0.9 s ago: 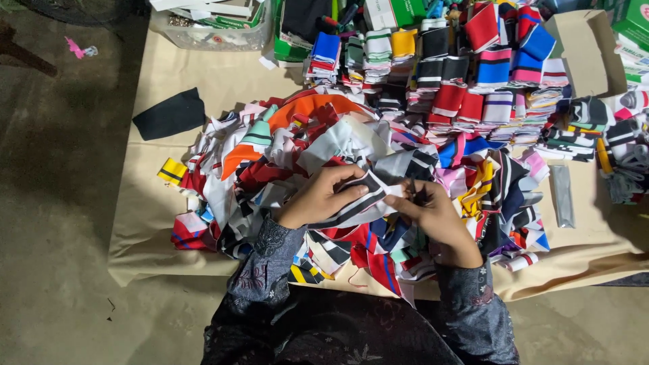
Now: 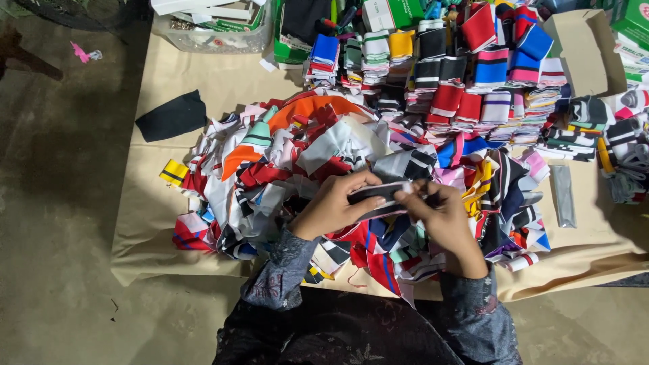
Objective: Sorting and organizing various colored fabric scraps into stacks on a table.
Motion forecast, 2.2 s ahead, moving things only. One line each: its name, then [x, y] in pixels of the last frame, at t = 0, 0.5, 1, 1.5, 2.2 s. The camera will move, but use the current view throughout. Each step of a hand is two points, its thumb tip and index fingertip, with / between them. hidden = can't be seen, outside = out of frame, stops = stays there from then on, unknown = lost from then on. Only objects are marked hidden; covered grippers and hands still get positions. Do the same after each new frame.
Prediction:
black and white striped fabric strip: [379, 199] [383, 201] [385, 184] [392, 179] [369, 182]
small dark thread snips: [426, 192] [490, 180] [491, 181] [492, 183] [416, 180]
left hand: [380, 201]/[383, 192] [331, 211]/[332, 208] [327, 192]/[327, 183] [323, 183]/[324, 180] [358, 184]/[349, 172]
right hand: [398, 195]/[404, 205] [454, 175]/[460, 177] [460, 177]/[463, 173] [454, 176]/[460, 171] [385, 180]/[392, 180]

